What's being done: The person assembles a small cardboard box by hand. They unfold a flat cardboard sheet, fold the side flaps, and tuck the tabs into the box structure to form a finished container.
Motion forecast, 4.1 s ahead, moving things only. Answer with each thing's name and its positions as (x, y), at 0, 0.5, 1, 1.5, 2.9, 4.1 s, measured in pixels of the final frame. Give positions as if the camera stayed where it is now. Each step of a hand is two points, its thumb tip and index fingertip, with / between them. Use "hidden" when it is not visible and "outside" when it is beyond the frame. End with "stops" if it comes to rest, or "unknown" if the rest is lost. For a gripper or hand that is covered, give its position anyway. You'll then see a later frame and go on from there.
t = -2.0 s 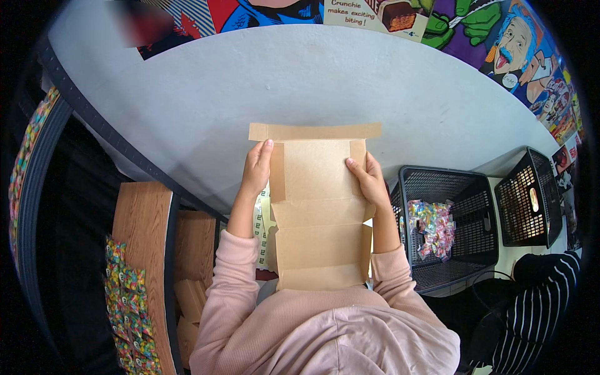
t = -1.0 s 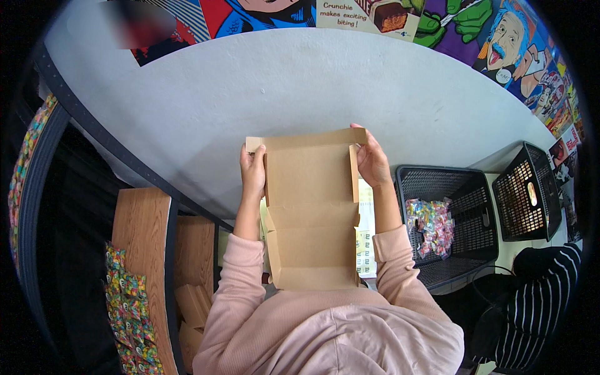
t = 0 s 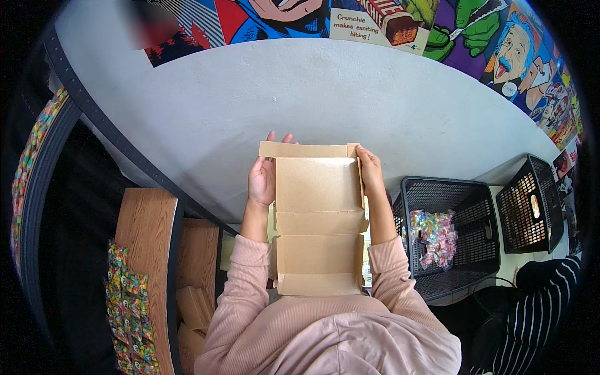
brown foldable cardboard box: (319, 220) (318, 221) (319, 223) (318, 224) (306, 204) (303, 217)
left hand: (260, 149)/(278, 134) (277, 148)/(285, 144) (278, 148)/(277, 155) (275, 150)/(274, 159) (263, 248)/(278, 233) (311, 241)/(322, 228)
right hand: (360, 146)/(348, 150) (359, 146)/(349, 154) (359, 149)/(348, 153) (358, 149)/(348, 153) (370, 245)/(372, 229) (364, 242)/(356, 231)

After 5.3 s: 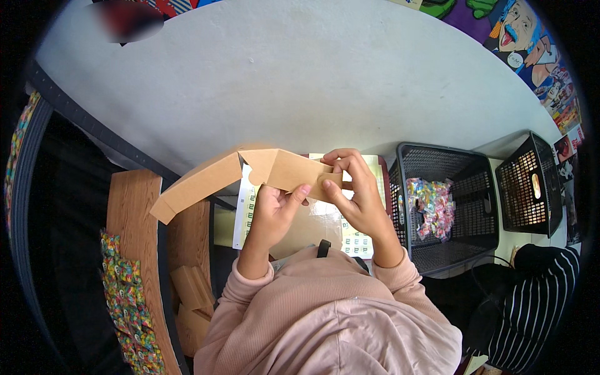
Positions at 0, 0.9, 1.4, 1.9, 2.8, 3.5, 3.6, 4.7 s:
brown foldable cardboard box: (274, 169) (273, 164) (271, 166) (271, 166) (283, 155) (319, 215) (318, 215) (304, 208)
left hand: (307, 185)/(305, 167) (304, 181)/(302, 168) (299, 180)/(293, 162) (300, 181)/(295, 163) (298, 179)/(299, 167) (315, 227)/(322, 219) (314, 225)/(321, 220) (302, 211)/(309, 209)
right hand: (325, 182)/(335, 174) (319, 184)/(328, 169) (329, 180)/(330, 169) (315, 198)/(325, 164) (304, 219)/(304, 196) (333, 216)/(327, 195) (334, 218)/(327, 198) (336, 207)/(319, 207)

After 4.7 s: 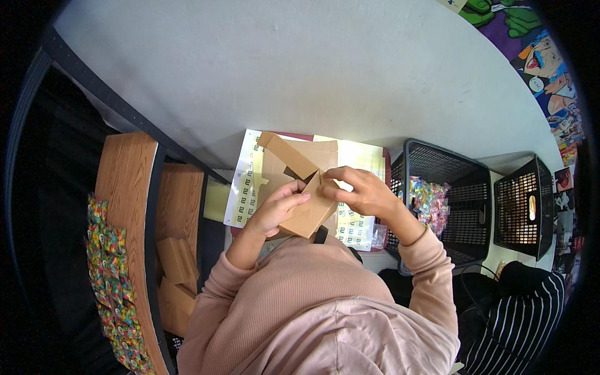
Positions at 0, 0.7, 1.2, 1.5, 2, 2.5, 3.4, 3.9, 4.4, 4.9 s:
brown foldable cardboard box: (309, 190) (308, 189) (307, 191) (308, 193) (306, 198) (297, 196) (295, 207) stops
left hand: (307, 193)/(314, 192) (304, 192)/(310, 193) (301, 191)/(309, 190) (303, 193)/(310, 194) (304, 199)/(312, 203) (297, 199)/(304, 204) (296, 213)/(301, 216) (298, 212)/(300, 215) (299, 211)/(295, 210) (298, 213)/(295, 211)
right hand: (342, 193)/(326, 191) (338, 197)/(321, 192) (336, 196)/(318, 193) (336, 201)/(320, 195) (339, 209)/(319, 199) (331, 211)/(313, 202) (322, 221)/(310, 215) (321, 222)/(309, 214) (319, 222)/(312, 214) (317, 226)/(309, 216)

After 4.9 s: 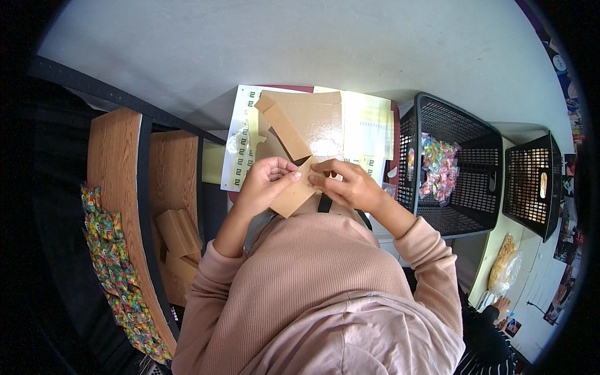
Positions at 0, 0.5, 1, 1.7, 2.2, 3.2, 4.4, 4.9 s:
brown foldable cardboard box: (298, 163) (299, 162) (297, 162) (296, 167) (295, 160) (313, 158) (318, 160) (319, 162)
left hand: (299, 174)/(295, 172) (300, 170)/(297, 167) (295, 172)/(294, 166) (294, 176)/(292, 172) (294, 167)/(289, 165) (318, 171)/(310, 164) stops
right hand: (321, 188)/(311, 177) (322, 186)/(310, 178) (321, 188)/(308, 177) (318, 193)/(304, 180) (313, 181)/(310, 172) (336, 193)/(342, 174) (345, 201)/(356, 186) (345, 198)/(356, 190)

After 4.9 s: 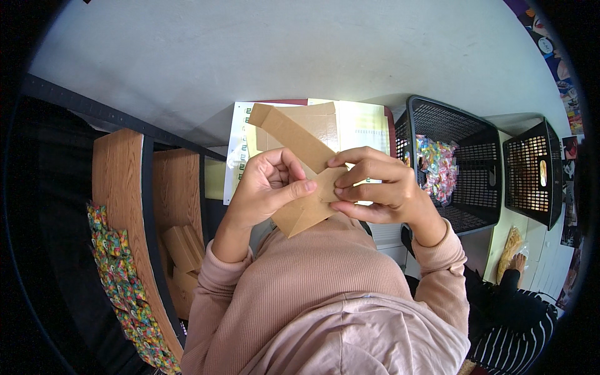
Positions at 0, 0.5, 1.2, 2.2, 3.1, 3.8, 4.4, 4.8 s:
brown foldable cardboard box: (311, 172) (309, 173) (307, 172) (352, 145) (325, 120) (315, 106) (294, 109) (290, 107)
left hand: (313, 182)/(301, 177) (312, 183)/(299, 177) (311, 184)/(312, 178) (315, 177)/(318, 176) (304, 113)/(307, 89) (261, 108)/(270, 98) (289, 127)/(290, 110) (287, 121)/(280, 92)
right hand: (339, 205)/(348, 197) (333, 203)/(341, 197) (331, 197)/(325, 139) (395, 97)/(369, 98) (363, 112)/(355, 92) (356, 135)/(344, 116) (344, 140)/(335, 122) (338, 146)/(336, 127)

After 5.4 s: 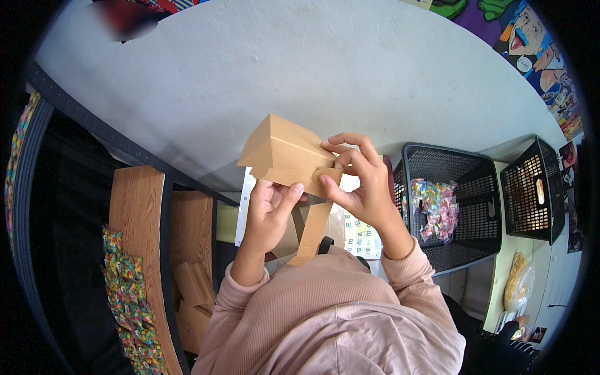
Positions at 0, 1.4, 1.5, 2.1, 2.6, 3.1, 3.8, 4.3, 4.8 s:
brown foldable cardboard box: (295, 169) (295, 173) (295, 176) (297, 177) (290, 164) (317, 208) (316, 226) (311, 220) (306, 224)
left hand: (299, 185)/(295, 168) (301, 191)/(299, 175) (301, 191)/(299, 176) (299, 187)/(298, 171) (302, 189)/(302, 174) (312, 230)/(317, 206) (316, 223)/(312, 221) (309, 214)/(306, 203) (302, 200)/(297, 205)
right hand: (322, 177)/(341, 170) (329, 179)/(335, 173) (329, 180)/(335, 174) (327, 186)/(332, 172) (320, 188)/(332, 169) (332, 193)/(324, 179) (340, 213)/(328, 200) (339, 211)/(326, 197) (329, 216)/(327, 209)

